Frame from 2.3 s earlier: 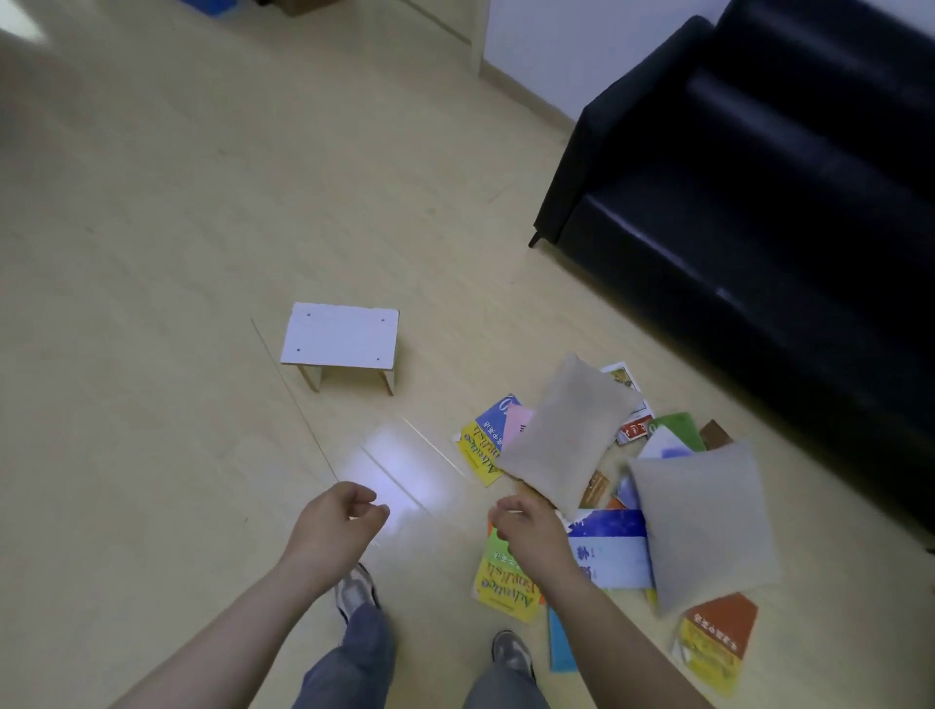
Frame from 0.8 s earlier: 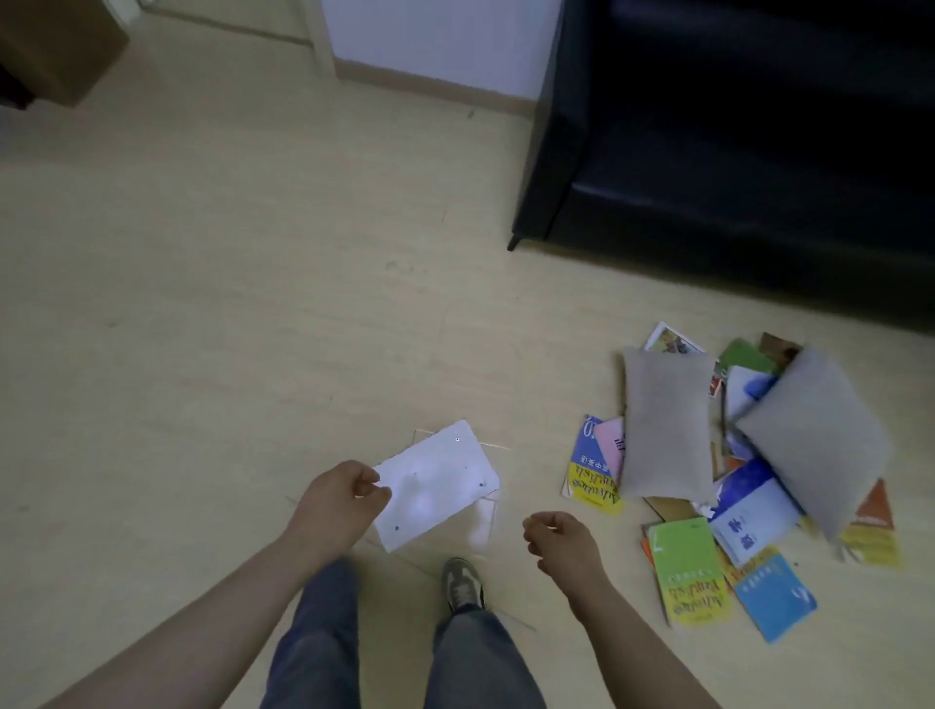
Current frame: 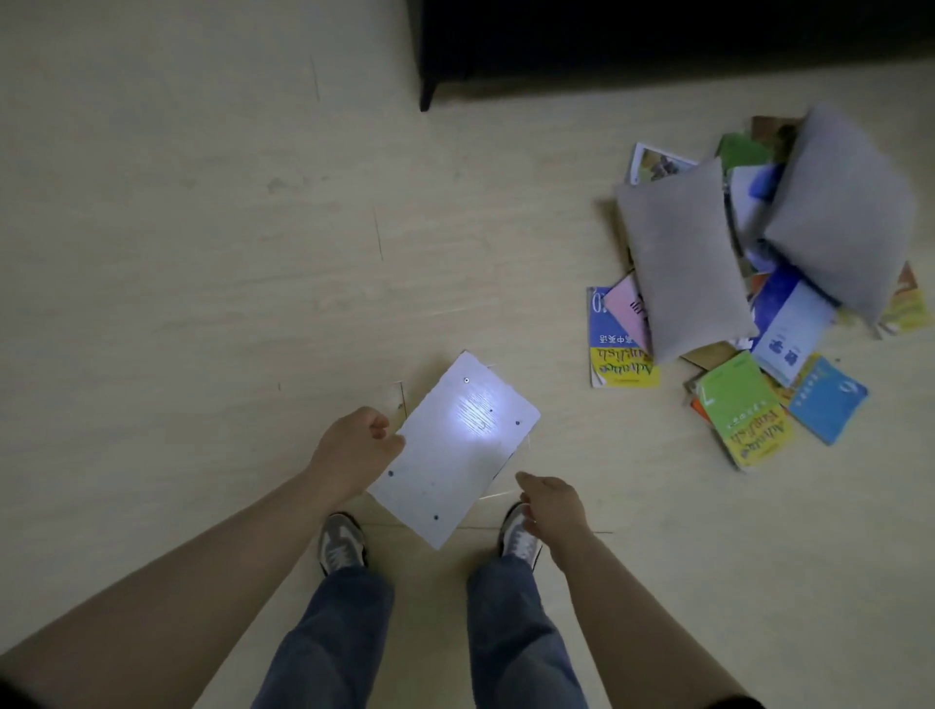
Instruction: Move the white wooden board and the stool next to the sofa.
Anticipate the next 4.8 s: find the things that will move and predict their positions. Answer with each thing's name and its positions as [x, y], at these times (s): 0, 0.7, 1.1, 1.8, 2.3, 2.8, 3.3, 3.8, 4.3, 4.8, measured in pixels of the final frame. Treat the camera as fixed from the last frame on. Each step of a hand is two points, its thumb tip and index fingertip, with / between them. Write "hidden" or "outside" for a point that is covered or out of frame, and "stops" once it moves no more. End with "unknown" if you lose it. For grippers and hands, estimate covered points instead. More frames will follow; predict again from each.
small white wooden stool: [453, 447] [451, 452] [454, 469] [683, 619] hidden hidden hidden hidden hidden outside
left hand: [400, 432]/[386, 417] [430, 431]/[412, 429] [440, 445]/[420, 463] [595, 506]/[529, 601] unknown
right hand: [518, 481]/[522, 510] [478, 446]/[487, 465] [482, 463]/[490, 470] [920, 697]/outside unknown

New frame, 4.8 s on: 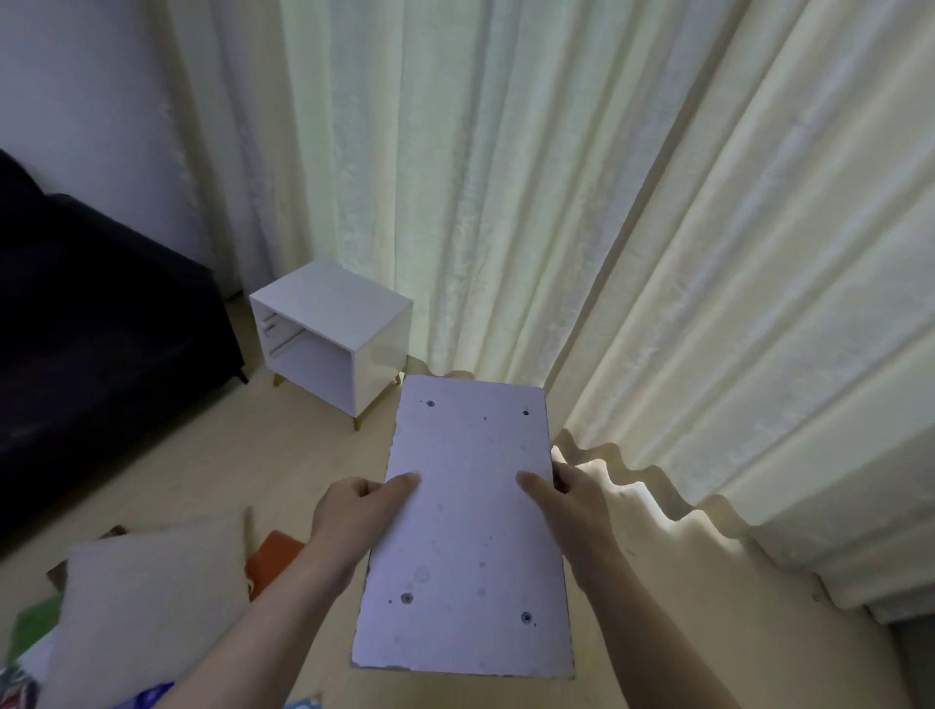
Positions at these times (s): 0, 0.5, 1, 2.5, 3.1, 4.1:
small white wooden stool: [467, 515] [411, 394] [363, 336] [202, 337] [209, 402] [207, 438]
left hand: [413, 471]/[366, 501] [365, 357]/[329, 380] [326, 308]/[316, 336] [169, 327]/[173, 339] [184, 401]/[189, 411] [186, 435]/[185, 445]
right hand: [523, 478]/[523, 483] [446, 353]/[453, 369] [383, 287]/[391, 304] [207, 303]/[206, 303] [210, 373]/[210, 374] [214, 416]/[214, 416]

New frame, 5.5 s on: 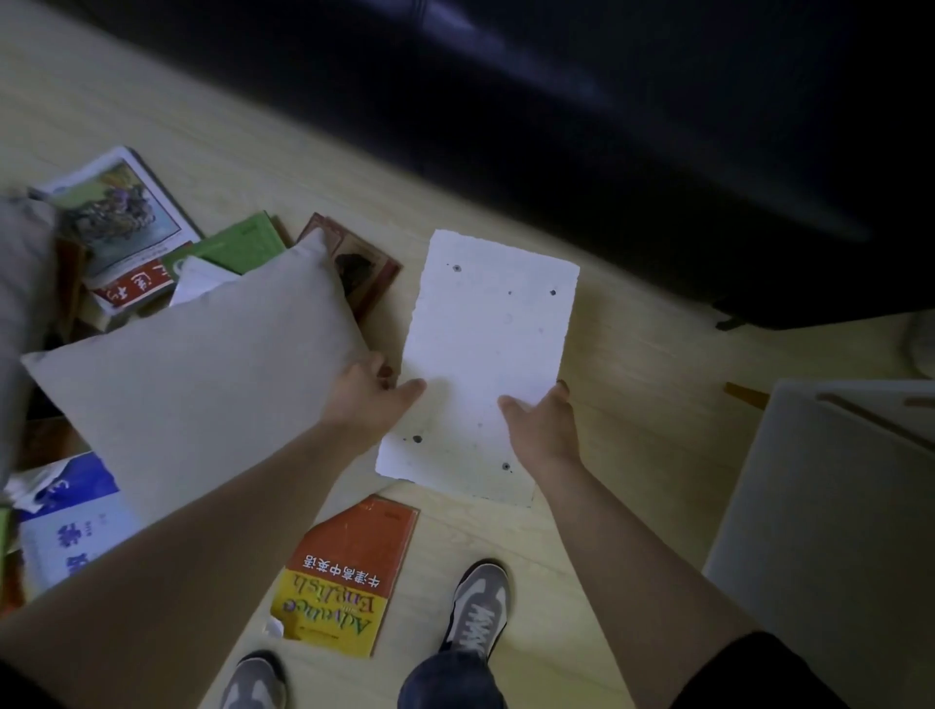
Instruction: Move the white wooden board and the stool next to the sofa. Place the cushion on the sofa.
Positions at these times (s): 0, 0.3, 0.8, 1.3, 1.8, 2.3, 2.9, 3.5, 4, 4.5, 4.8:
small white wooden stool: [481, 363] [470, 380] stops
square beige cushion: [212, 387] [212, 387] [212, 387] [212, 423] [213, 431] [85, 561] hidden hidden hidden hidden hidden
left hand: [420, 377]/[399, 373] [335, 433]/[311, 412] [205, 522]/[179, 504] [178, 501]/[146, 503] [179, 487]/[145, 485] outside unknown
right hand: [508, 394]/[561, 383] [457, 424]/[491, 384] [301, 491]/[320, 464] [275, 416]/[351, 375] [257, 414]/[334, 386] [258, 472]/[260, 505] unknown

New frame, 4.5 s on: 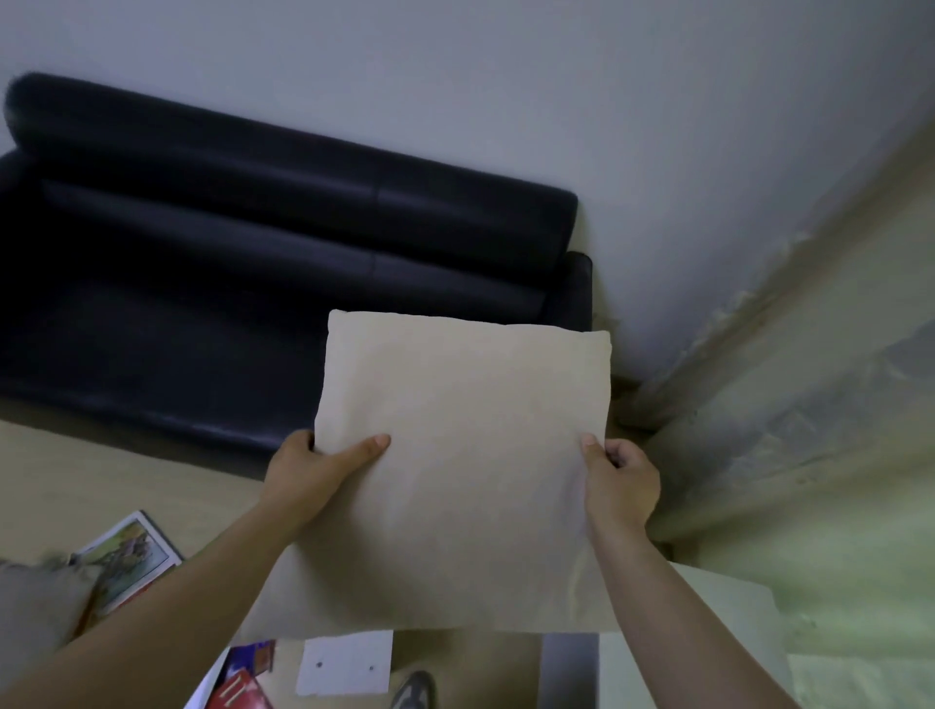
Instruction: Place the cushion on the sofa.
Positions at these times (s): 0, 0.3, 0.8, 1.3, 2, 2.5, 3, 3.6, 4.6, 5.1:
square beige cushion: [456, 475] [472, 431] [482, 364] [459, 371] [434, 371] [439, 395] [437, 405] [434, 379] [470, 289] [470, 291]
left hand: [384, 437]/[334, 439] [409, 380]/[363, 388] [436, 319]/[393, 338] [412, 321]/[377, 348] [393, 331]/[363, 346] [394, 358]/[363, 380] [392, 336]/[363, 357] [396, 308]/[368, 334] [435, 228]/[395, 231] [435, 238]/[415, 242]
right hand: [591, 437]/[591, 467] [590, 393]/[587, 415] [575, 321]/[574, 333] [534, 320]/[535, 333] [500, 337]/[502, 345] [491, 355]/[503, 362] [476, 329]/[505, 348] [482, 305]/[498, 338] [524, 246]/[544, 264] [528, 259]/[551, 275]

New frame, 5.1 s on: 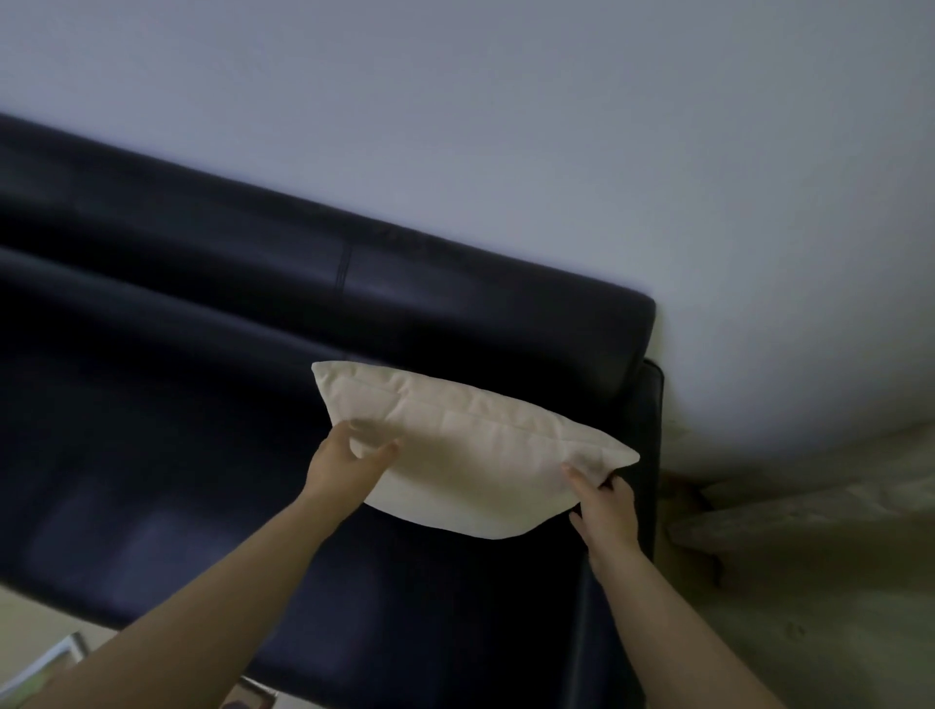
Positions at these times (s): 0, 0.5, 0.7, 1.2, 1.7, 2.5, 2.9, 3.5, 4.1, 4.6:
square beige cushion: [470, 450] [460, 432] stops
left hand: [398, 438]/[370, 424] [411, 463]/[377, 438] [410, 487]/[384, 458] [398, 603]/[376, 557] outside outside unknown
right hand: [565, 464]/[602, 465] [534, 474]/[570, 457] [522, 488]/[541, 465] [513, 605]/[526, 558] outside outside unknown

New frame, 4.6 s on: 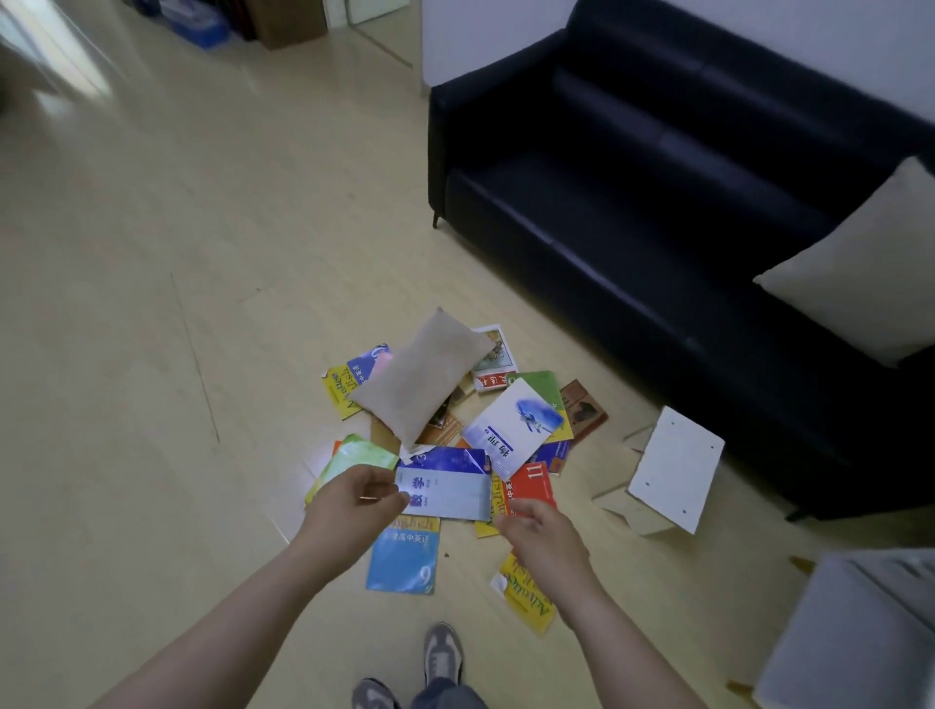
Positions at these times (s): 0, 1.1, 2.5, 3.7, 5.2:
left hand: [402, 487]/[396, 473] [200, 294]/[211, 290] [251, 176]/[262, 177] [386, 260]/[388, 269] [413, 332]/[407, 341]
right hand: [496, 510]/[508, 498] [276, 363]/[298, 369] [260, 256]/[277, 272] [405, 313]/[411, 324] [420, 349]/[434, 371]

